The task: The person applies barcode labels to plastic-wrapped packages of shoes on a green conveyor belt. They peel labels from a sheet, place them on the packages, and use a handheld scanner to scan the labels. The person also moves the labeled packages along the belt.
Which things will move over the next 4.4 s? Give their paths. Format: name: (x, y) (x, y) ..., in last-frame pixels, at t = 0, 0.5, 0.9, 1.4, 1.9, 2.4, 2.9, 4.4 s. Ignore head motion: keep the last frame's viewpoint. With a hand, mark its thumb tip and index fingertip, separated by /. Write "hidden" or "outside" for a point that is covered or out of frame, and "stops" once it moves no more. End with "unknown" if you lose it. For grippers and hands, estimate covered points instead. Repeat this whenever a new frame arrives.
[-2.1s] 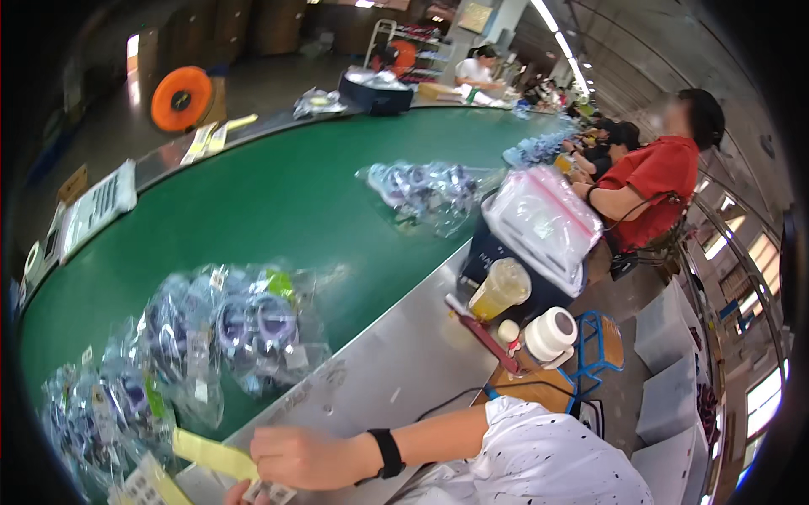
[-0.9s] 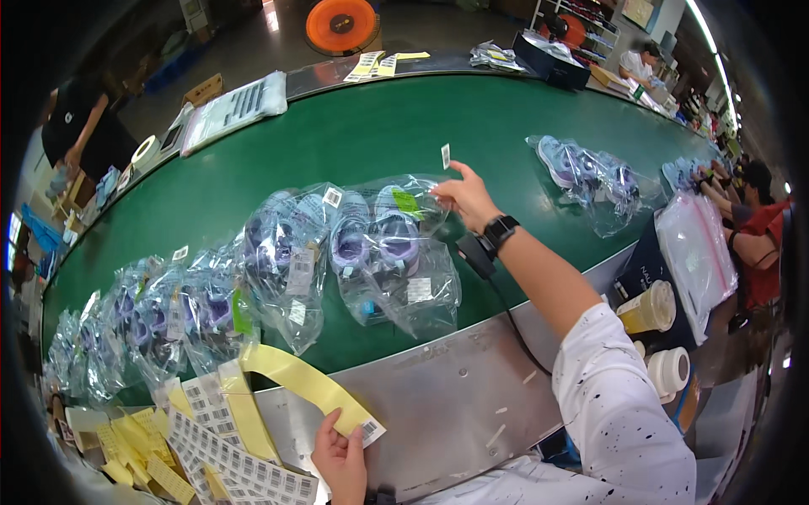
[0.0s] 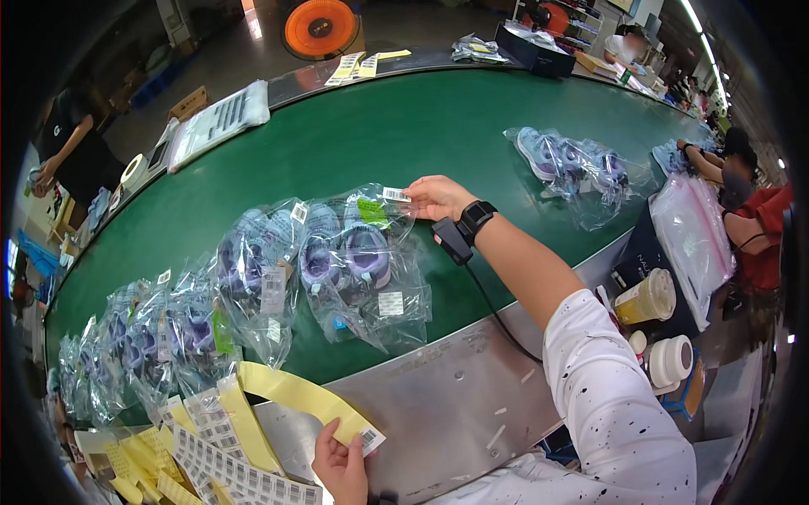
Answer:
yellow label backing strip: (307, 395) (315, 395) (326, 399) (337, 401) (412, 440) (433, 455) (431, 444) (400, 408)
bagged pair of blue shoes: (362, 263) (360, 286) stops
bagged pair of blue shoes: (550, 164) (550, 164) (555, 167) (497, 273) stops
small white barcode label: (397, 194) (406, 211) stops
small white barcode label: (370, 439) (377, 439) (379, 428) (402, 448) (430, 469) (440, 473) (450, 476) hidden
left hand: (357, 440)/(338, 421) (363, 440)/(341, 418) (360, 436)/(353, 422) (375, 455)/(373, 438) (416, 470)/(408, 450) outside/(389, 486) (440, 485)/(433, 472) (413, 451)/(403, 439)
right hand: (405, 190)/(407, 190) (455, 175)/(459, 153) (526, 166)/(526, 154) (405, 448)/(386, 426) (445, 471)/(442, 463) outside/(440, 500) (462, 478)/(457, 469) (454, 459)/(451, 454)

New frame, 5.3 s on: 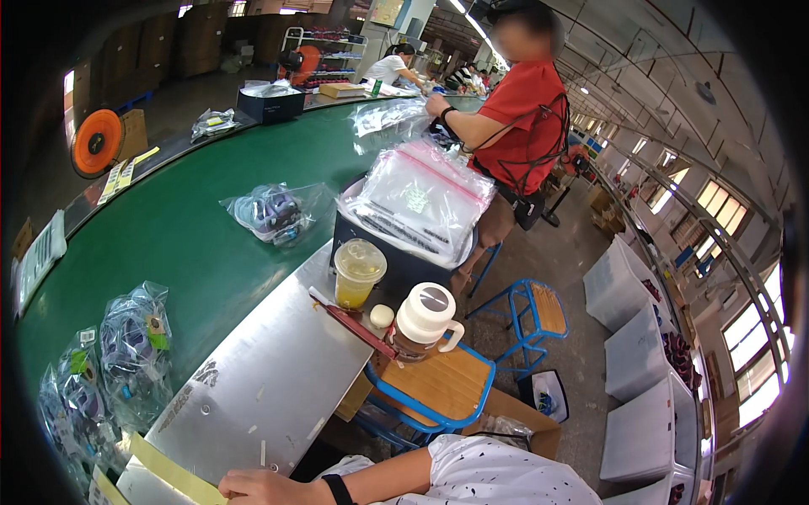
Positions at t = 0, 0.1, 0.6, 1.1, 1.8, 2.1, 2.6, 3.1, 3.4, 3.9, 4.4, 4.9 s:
yellow label backing strip: (177, 475) (180, 474) (174, 473) (146, 478) (142, 479) (142, 479) (142, 481) (143, 481) (142, 480) (146, 483) (141, 485) (136, 489)
small white barcode label: hidden hidden hidden (206, 372) (194, 371) (192, 375) (191, 376) (193, 378) (193, 377) (194, 377) (192, 377) (190, 382)
left hand: outside/(217, 504) outside/(219, 502) outside/(214, 499) outside/(166, 496) outside/(167, 496) outside/(167, 495) (172, 504)/(169, 496) (172, 503)/(170, 495) (172, 502)/(169, 496) (174, 501)/(175, 498) (172, 504)/(169, 497) outside/(172, 502)
right hand: outside outside outside (221, 411)/(209, 381) (225, 419)/(208, 376) (225, 418)/(209, 376) (225, 417)/(208, 378) (224, 418)/(208, 379) (225, 417)/(207, 380) (224, 417)/(208, 378) (224, 418)/(207, 379) (222, 423)/(204, 382)

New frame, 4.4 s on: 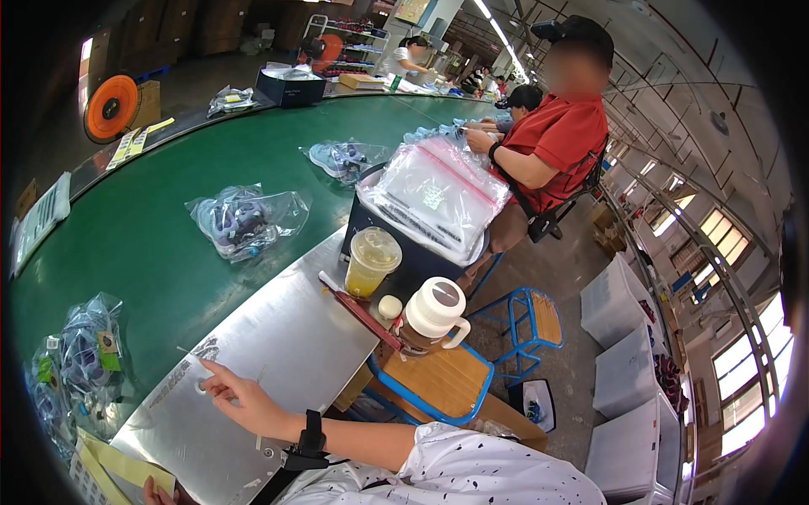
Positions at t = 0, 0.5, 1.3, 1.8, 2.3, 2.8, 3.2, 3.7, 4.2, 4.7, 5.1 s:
small white barcode label: (188, 353) (185, 359) (129, 417) (48, 367) (49, 366) hidden hidden hidden hidden hidden hidden
right hand: (218, 400)/(204, 357) (215, 405)/(201, 360) (165, 468)/(143, 431) (54, 364)/(57, 364) (53, 360)/(56, 364) (45, 365)/(55, 341) unknown

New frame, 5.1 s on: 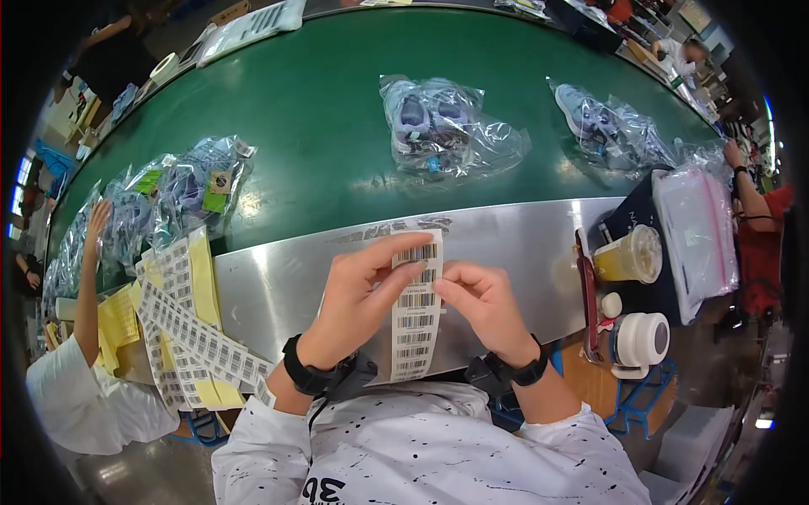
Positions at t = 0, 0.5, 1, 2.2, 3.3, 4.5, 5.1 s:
long strip of barcode labels: (416, 309) (413, 318) (418, 321) (415, 323) (420, 305) (419, 295) (425, 286)
small white barcode label: (417, 240) (407, 257) (406, 258) (440, 100) (344, 82) hidden hidden
left hand: (412, 272)/(419, 234) (408, 264)/(410, 251) (409, 271)/(409, 249) (397, 277)/(395, 261) (401, 263)/(396, 238) (392, 239)/(395, 227) (413, 253)/(400, 211)
right hand: (438, 286)/(436, 295) (442, 252)/(443, 246) (428, 259)/(434, 255) (446, 96)/(454, 100) (442, 73)/(445, 60) (416, 232)/(414, 225) (427, 233)/(426, 228)

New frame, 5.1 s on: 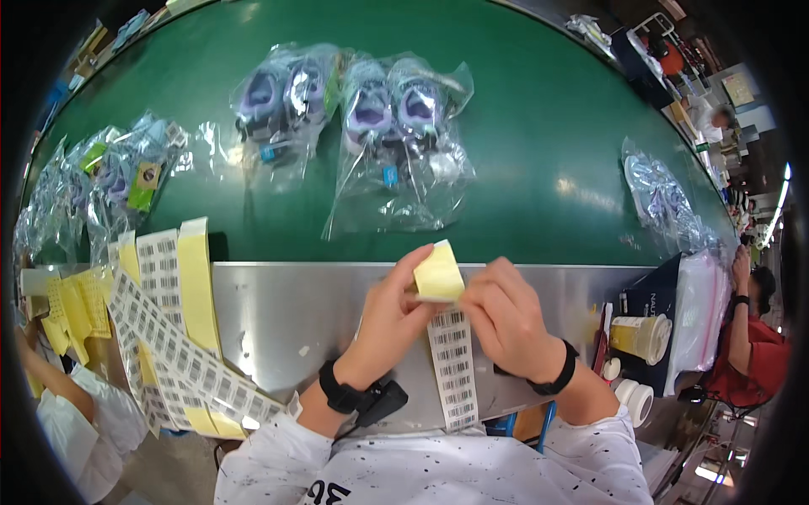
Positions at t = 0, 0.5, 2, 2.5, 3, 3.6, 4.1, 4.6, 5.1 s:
long strip of barcode labels: (451, 353) (461, 342) (461, 340) (456, 346) (467, 360) (476, 345) (476, 343) (475, 345) (474, 350)
bagged pair of blue shoes: (396, 133) (391, 139) (354, 117) stops
bagged pair of blue shoes: (657, 196) (657, 196) (644, 185) (578, 161) (478, 140) stops
small white barcode label: hidden (499, 25) (499, 71) (499, 71) (499, 71) (499, 71) (499, 71) (499, 71) hidden
small white barcode label: hidden hidden hidden hidden hidden (527, 101) (522, 123) (502, 116) (472, 125)
left hand: (438, 306)/(431, 250) (447, 303)/(428, 250) (436, 297)/(406, 240) (440, 293)/(440, 272) (449, 296)/(449, 274) (457, 296)/(450, 260) (456, 298)/(449, 264) (454, 297)/(449, 264) (449, 297)/(445, 266)
right hand: (470, 296)/(473, 293) (465, 88)/(494, 65) (601, 147)/(601, 146) (553, 153)/(553, 145) (479, 296)/(481, 288) (512, 116)/(506, 114) (513, 123)/(511, 127) (487, 117)/(498, 127) (462, 127)/(465, 132)

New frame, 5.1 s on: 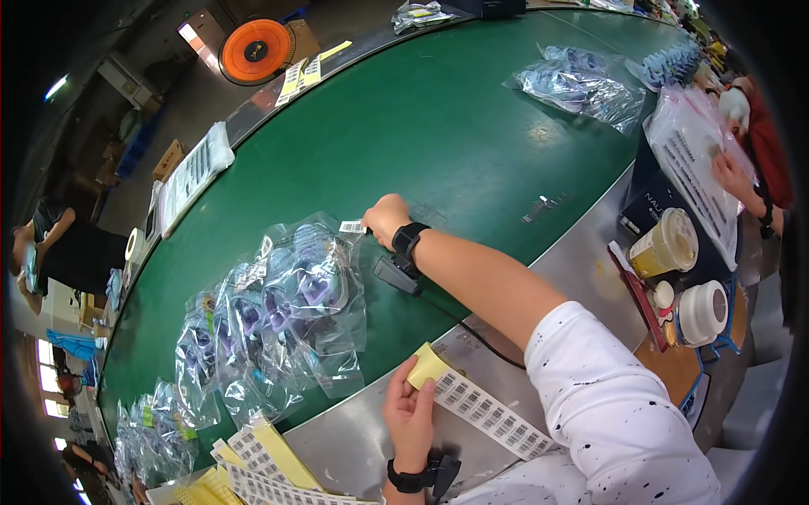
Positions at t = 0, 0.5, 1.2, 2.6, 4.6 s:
long strip of barcode labels: (483, 409) (469, 398) (477, 396) (476, 401) (489, 376)
bagged pair of blue shoes: (316, 293) (307, 298) (295, 318) stops
bagged pair of blue shoes: (575, 93) (575, 93) (565, 92) (338, 281) (338, 281)
bagged pair of blue shoes: (579, 63) (579, 63) (579, 63) (579, 63) (544, 78)
small white barcode label: hidden hidden hidden (449, 369) (348, 211)
left hand: (429, 383)/(414, 359) (430, 381)/(409, 354) (441, 384)/(413, 358) (459, 374)/(451, 356) (474, 367)/(444, 336)
right hand: (366, 218)/(371, 219) (352, 226)/(363, 221) (557, 126)/(562, 122) (469, 358)/(470, 353) (556, 64)/(564, 78)

